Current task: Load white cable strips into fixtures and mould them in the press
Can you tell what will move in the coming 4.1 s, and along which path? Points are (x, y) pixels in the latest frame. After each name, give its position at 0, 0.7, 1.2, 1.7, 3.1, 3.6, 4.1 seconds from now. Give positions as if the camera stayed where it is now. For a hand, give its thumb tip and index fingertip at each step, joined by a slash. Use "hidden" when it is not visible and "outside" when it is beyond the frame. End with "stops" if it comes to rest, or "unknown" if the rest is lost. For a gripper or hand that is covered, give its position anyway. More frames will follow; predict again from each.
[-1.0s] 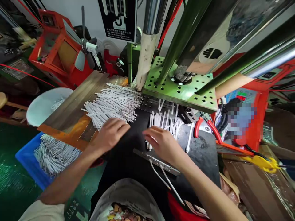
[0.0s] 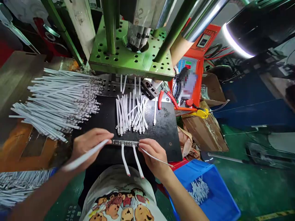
metal fixture bar: hidden (133, 63) (134, 67) (136, 71) (128, 147) stops
white plastic runner: hidden (133, 64) (134, 69) (136, 72) (129, 145) stops
white cable strip: hidden (116, 160) (111, 160) (111, 160) (121, 82) stops
white cable strip: (125, 161) (125, 161) (125, 161) (125, 161) (127, 82) stops
white cable strip: (138, 162) (138, 162) (138, 162) (138, 162) (136, 83) stops
white cable strip: (156, 158) (149, 156) (147, 160) (147, 160) (146, 83) hidden hidden
white cable strip: (121, 83) (121, 83) (121, 80) (120, 88) (118, 162) stops
white cable strip: (124, 84) (124, 84) (125, 81) (126, 90) (127, 167) stops
white cable strip: (135, 85) (135, 85) (135, 82) (140, 91) (145, 161) stops
white cable strip: (140, 86) (140, 86) (140, 83) (147, 92) (155, 162) stops

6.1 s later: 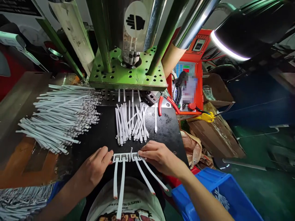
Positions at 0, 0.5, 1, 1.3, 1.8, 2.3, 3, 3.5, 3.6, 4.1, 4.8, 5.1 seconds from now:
metal fixture bar: (127, 157) (131, 155) (133, 155) (127, 157) (127, 157) (127, 157) (127, 157) (127, 157) (127, 157) (128, 156) (128, 156) (131, 156)
white plastic runner: (129, 155) (168, 133) hidden hidden hidden hidden hidden hidden hidden hidden hidden hidden
white cable strip: (115, 179) (115, 179) (115, 182) (119, 173) hidden hidden hidden hidden hidden hidden hidden hidden
white cable strip: hidden hidden hidden hidden hidden hidden hidden (20, 212) (58, 197) (113, 171) (116, 174) (113, 183)
white cable strip: hidden hidden hidden hidden hidden hidden hidden (127, 144) (158, 142) (150, 173) (138, 182) (130, 187)
left hand: (107, 159)/(115, 155) (110, 161)/(114, 155) (114, 171)/(122, 160) (121, 164)/(128, 161) (119, 138)/(118, 131) (58, 148)/(67, 145) (39, 146)/(43, 145) (81, 159)/(83, 155) (97, 162)/(101, 159) (121, 159)/(123, 159) (117, 161)/(119, 160) (113, 161)/(116, 155)
right hand: (143, 156)/(137, 158) (177, 121)/(171, 118) (181, 152)/(177, 144) (145, 162)/(139, 162) (145, 119)/(145, 121) (101, 125)/(99, 127) (75, 126)/(76, 126) (130, 145)/(129, 149) (140, 154)/(141, 156) (132, 160)/(133, 163) (128, 160)/(127, 165) (128, 150)/(119, 156)

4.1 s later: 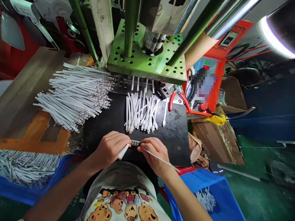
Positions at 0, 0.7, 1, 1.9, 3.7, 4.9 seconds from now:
metal fixture bar: hidden (141, 64) (141, 64) (141, 64) (145, 68) (131, 144)
metal fixture bar: (135, 143) (134, 143) (137, 143) (129, 142) (129, 142) (143, 81)
white plastic runner: hidden hidden (142, 63) (142, 63) (145, 69) (133, 142)
white cable strip: (133, 82) (133, 82) (133, 82) (133, 82) (133, 77) (126, 160)
white cable strip: (138, 83) (138, 83) (138, 83) (138, 83) (139, 78) (135, 160)
white cable strip: (147, 85) (147, 85) (147, 85) (147, 85) (151, 81) (151, 163)
white cable strip: (153, 87) (153, 87) (153, 87) (153, 87) (159, 84) (164, 161)
white cable strip: (124, 152) (126, 155) (123, 162) (121, 157) (121, 157) (138, 98)
white cable strip: (159, 159) (147, 165) (143, 167) (146, 162) (146, 162) (154, 101)
white cable strip: hidden hidden hidden (85, 133) (115, 152) (130, 97)
white cable strip: hidden hidden hidden (169, 141) (146, 159) (160, 104)
left hand: (129, 144)/(131, 144) (125, 144)/(127, 145) (122, 144)/(125, 140) (87, 118)/(90, 113) (138, 66)/(141, 60) (127, 81)/(131, 79)
right hand: (139, 146)/(140, 149) (135, 146)/(134, 150) (137, 136)/(128, 141) (148, 145)/(145, 146) (165, 71)/(159, 71) (157, 90)/(154, 85)

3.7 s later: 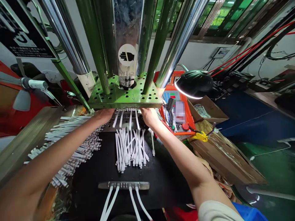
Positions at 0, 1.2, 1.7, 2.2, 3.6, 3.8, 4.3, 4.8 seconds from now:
metal fixture bar: (126, 109) (124, 187) (124, 187) (124, 187) (124, 187) (124, 187) (126, 185) (133, 182)
metal fixture bar: (124, 185) (127, 117) hidden hidden hidden hidden hidden hidden
white plastic runner: (126, 110) (126, 184) (126, 184) (126, 184) (126, 184) (126, 184) (129, 183) (186, 161)
white cable strip: (116, 120) (110, 209) stops
white cable strip: (121, 120) (120, 207) stops
white cable strip: (130, 120) (135, 207) stops
white cable strip: (137, 120) (146, 201) stops
white cable strip: (111, 204) (124, 134) (122, 126) (121, 118) (122, 121) stops
white cable strip: (135, 204) (137, 135) (133, 126) (130, 119) (131, 121) stops
white cable strip: (106, 203) (118, 134) (118, 126) (118, 118) (118, 121) stops
white cable strip: (143, 204) (145, 135) (139, 126) (134, 118) (135, 121) stops
left hand: (120, 110)/(122, 105) (114, 122)/(117, 119) unknown
right hand: (141, 109)/(137, 109) (139, 123)/(136, 120) unknown

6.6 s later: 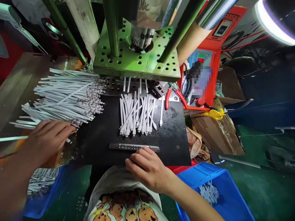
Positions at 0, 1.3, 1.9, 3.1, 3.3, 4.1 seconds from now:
metal fixture bar: (134, 148) (134, 148) (138, 150) (129, 151) (129, 151) (133, 148)
white cable strip: (147, 87) (147, 87) (147, 87) (147, 87) (147, 87) (158, 146)
white cable strip: hidden (49, 194) (135, 154) (133, 170) stops
white cable strip: hidden (123, 135) hidden (147, 170) stops
left hand: (68, 131)/(77, 131) (86, 147)/(86, 141) (135, 164)/(139, 164) (93, 132)/(96, 128) (97, 130)/(101, 129) (121, 151)/(125, 150)
right hand: (131, 167)/(126, 164) (143, 143)/(142, 144) (143, 159)/(139, 159) (100, 117)/(98, 113) (98, 124)/(96, 122) (149, 152)/(144, 151)

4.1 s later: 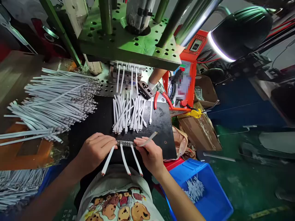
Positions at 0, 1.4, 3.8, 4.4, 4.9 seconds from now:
white cable strip: (123, 80) (120, 82) (122, 168) stops
white cable strip: (132, 82) (132, 85) (142, 164) stops
white cable strip: (118, 79) (114, 81) (114, 165) stops
white cable strip: (147, 141) (140, 156) (137, 85) (142, 84) (142, 84)
white cable strip: (124, 160) (124, 160) (123, 83) (129, 83) (129, 83)
white cable strip: (137, 161) (137, 161) (132, 84) (138, 84) (138, 84)
white cable strip: (108, 160) (114, 155) (117, 83) (123, 82) (123, 82)
right hand: (140, 146)/(136, 145) (142, 72)/(140, 69) unknown

